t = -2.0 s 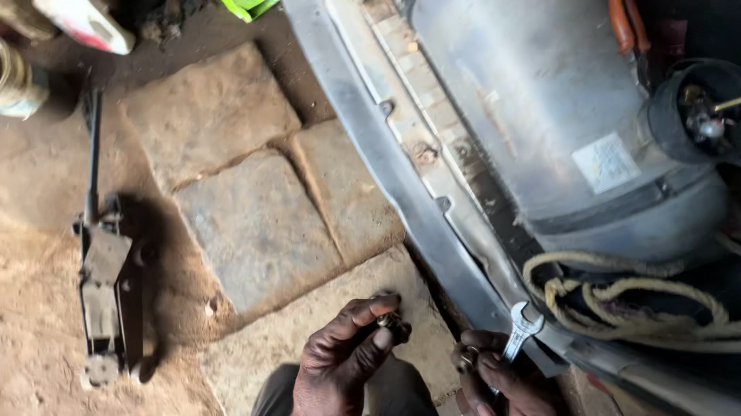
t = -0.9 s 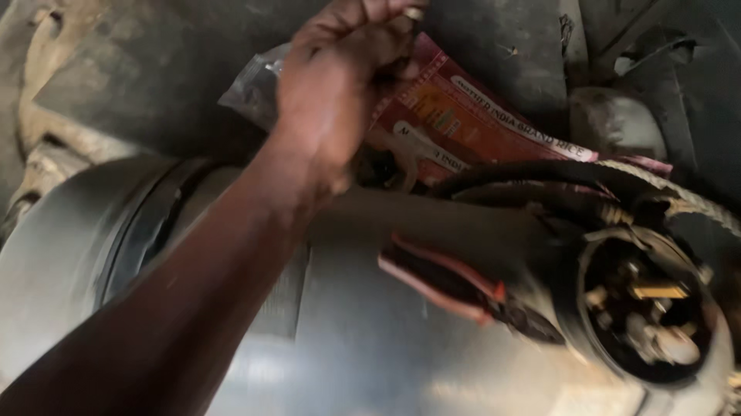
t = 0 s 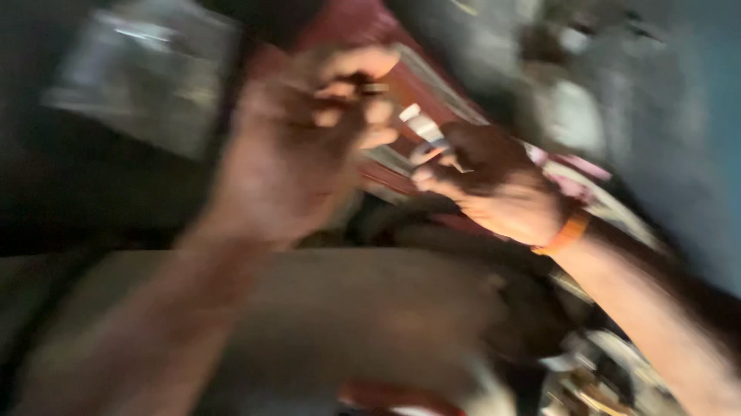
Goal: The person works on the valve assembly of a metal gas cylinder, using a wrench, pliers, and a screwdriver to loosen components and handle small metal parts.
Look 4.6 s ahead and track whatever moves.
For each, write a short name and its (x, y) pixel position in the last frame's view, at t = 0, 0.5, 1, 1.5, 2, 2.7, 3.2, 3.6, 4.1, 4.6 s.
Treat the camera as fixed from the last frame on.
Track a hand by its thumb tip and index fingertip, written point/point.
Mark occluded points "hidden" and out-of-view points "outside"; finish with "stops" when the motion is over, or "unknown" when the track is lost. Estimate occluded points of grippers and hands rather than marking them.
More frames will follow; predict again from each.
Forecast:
steel open-end wrench: (426, 131) (550, 251) (664, 360) (659, 356) (656, 358) (660, 357) (657, 354) (653, 353) (659, 357) (659, 359)
small brass fitting: (373, 89) (606, 358) hidden hidden hidden hidden hidden hidden hidden hidden
left hand: (398, 90)/(409, 44) (624, 387)/(622, 361) (661, 402)/(655, 384) (616, 386)/(584, 368) (616, 369)/(638, 371) (625, 385)/(631, 374) (630, 370)/(630, 361) (591, 383)/(567, 364) (586, 371)/(563, 362) (616, 378)/(594, 369)
right hand: (438, 181)/(440, 173) (672, 399)/(674, 390) (643, 358)/(658, 374) (636, 356)/(651, 366) (632, 355)/(643, 373) (644, 359)/(657, 360) (641, 357)/(655, 356) (636, 358)/(651, 357) (642, 363)/(656, 358) (642, 362)/(658, 359)

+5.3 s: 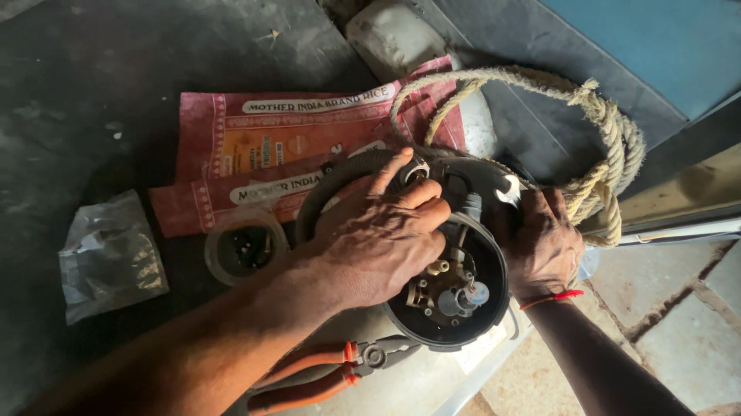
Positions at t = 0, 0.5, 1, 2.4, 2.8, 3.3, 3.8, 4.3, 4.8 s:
left hand: (416, 254)/(414, 252) (417, 249)/(410, 250) (402, 255)/(413, 238) (381, 255)/(387, 246) (391, 252)/(399, 247) (381, 252)/(385, 250) (381, 256)/(395, 246) (384, 245)/(382, 245) (388, 248)/(389, 242)

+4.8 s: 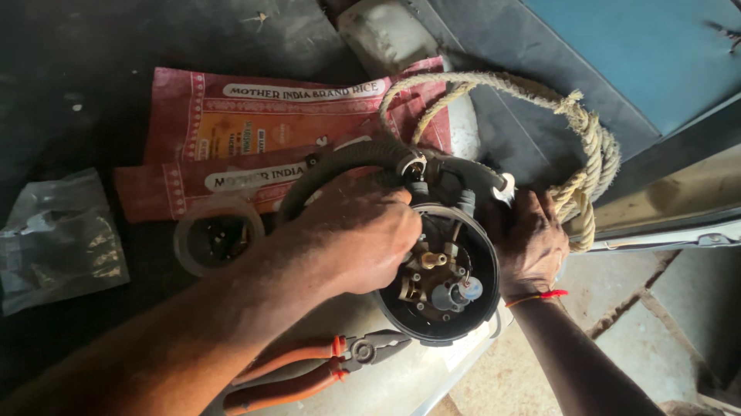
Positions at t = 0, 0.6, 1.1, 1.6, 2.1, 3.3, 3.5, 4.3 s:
steel open-end wrench: (505, 191) (507, 195) (503, 192) (506, 192) (507, 191) (459, 236) (459, 243) hidden
small brass fitting: hidden hidden hidden hidden (407, 252) (401, 257) (397, 265) hidden
left hand: (387, 242)/(386, 236) (411, 234)/(411, 230) (393, 246)/(391, 242) (390, 246)/(398, 242) (399, 259)/(397, 246) (377, 267)/(383, 259) (382, 268)/(383, 258) (368, 265)/(369, 255)
right hand: (487, 206)/(509, 207) (487, 204)/(507, 201) (487, 207)/(507, 198) (486, 206)/(505, 197) (489, 205)/(509, 204) (514, 178)/(541, 144) (504, 196)/(525, 169) (396, 301)/(420, 270)

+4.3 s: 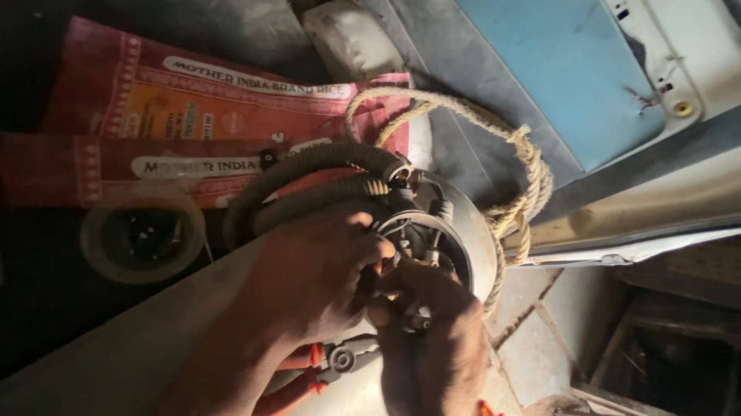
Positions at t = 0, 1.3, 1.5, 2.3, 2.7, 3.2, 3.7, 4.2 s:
steel open-end wrench: hidden (456, 240) (442, 259) (454, 240) (429, 267) (376, 230) (346, 209) (359, 203)
left hand: (380, 272)/(382, 262) (391, 277)/(395, 261) (391, 276)/(392, 262) (388, 278)/(396, 263) (391, 283)/(394, 263) (395, 244)/(406, 196) (371, 186)/(389, 172) (379, 192)/(393, 166)
right hand: (418, 311)/(424, 281) (496, 205)/(500, 178) (473, 242)/(491, 223) (499, 199)/(499, 172) (483, 251)/(507, 238) (453, 192)/(449, 145) (396, 255)/(410, 244) (412, 258)/(423, 254)

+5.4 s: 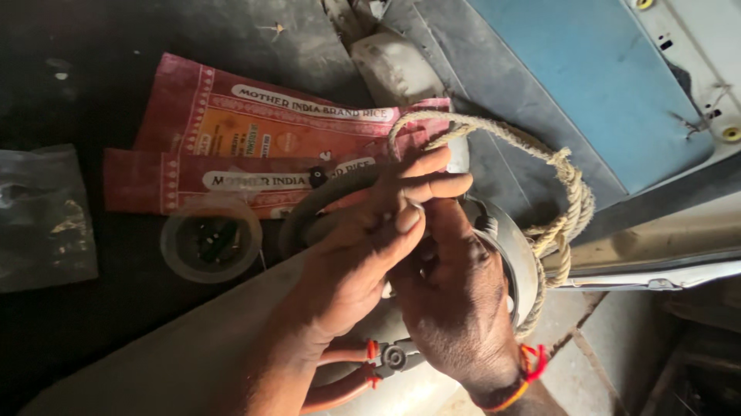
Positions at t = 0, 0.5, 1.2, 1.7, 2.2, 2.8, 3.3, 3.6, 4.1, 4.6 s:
steel open-end wrench: (415, 210) (514, 304) (568, 218) (496, 294) (513, 260) (498, 216) (424, 188) (387, 176) (430, 189) (431, 196)
left hand: (412, 213)/(455, 176) (438, 288)/(444, 263) (441, 279)/(438, 271) (448, 295)/(450, 265) (438, 284)/(436, 270) (431, 280)/(434, 266) (430, 215)/(444, 199) (406, 195)/(415, 169) (429, 212)/(427, 202) (432, 214)/(427, 203)
right hand: (401, 253)/(406, 215) (561, 305)/(602, 282) (621, 194)/(645, 174) (521, 288)/(563, 275) (563, 240)/(586, 214) (561, 175)/(553, 163) (499, 198)/(501, 168) (431, 277)/(439, 249) (441, 269)/(448, 257) (443, 264)/(451, 251)

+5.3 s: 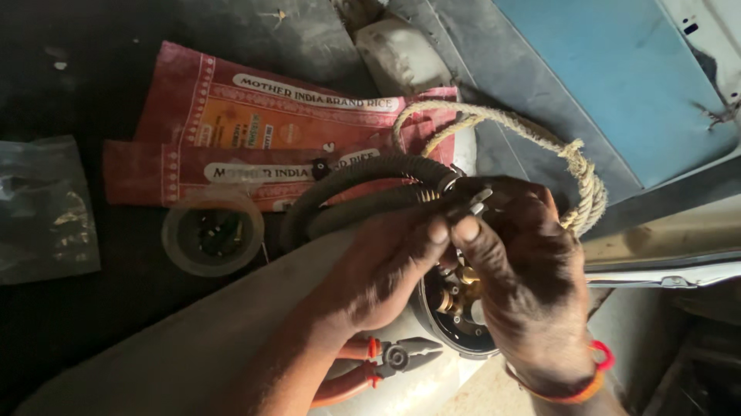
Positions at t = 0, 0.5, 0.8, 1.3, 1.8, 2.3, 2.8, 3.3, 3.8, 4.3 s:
steel open-end wrench: (465, 213) (535, 257) (528, 251) (510, 254) (461, 305) (515, 262) (449, 333) (502, 270) (507, 278) (449, 324)
left hand: (449, 226)/(477, 207) (446, 280)/(458, 249) (440, 268)/(458, 252) (440, 279)/(461, 254) (452, 269)/(454, 257) (436, 271)/(456, 252) (447, 272)/(452, 261) (437, 270)/(452, 255) (436, 271)/(449, 257) (442, 267)/(457, 258)
right hand: (472, 234)/(474, 205) (629, 235)/(605, 204) (586, 224)/(582, 193) (546, 231)/(568, 198) (445, 339)/(469, 332) (571, 227)/(576, 195) (517, 315)/(537, 279) (558, 242)/(559, 209) (573, 252)/(578, 219) (520, 302)/(538, 273)

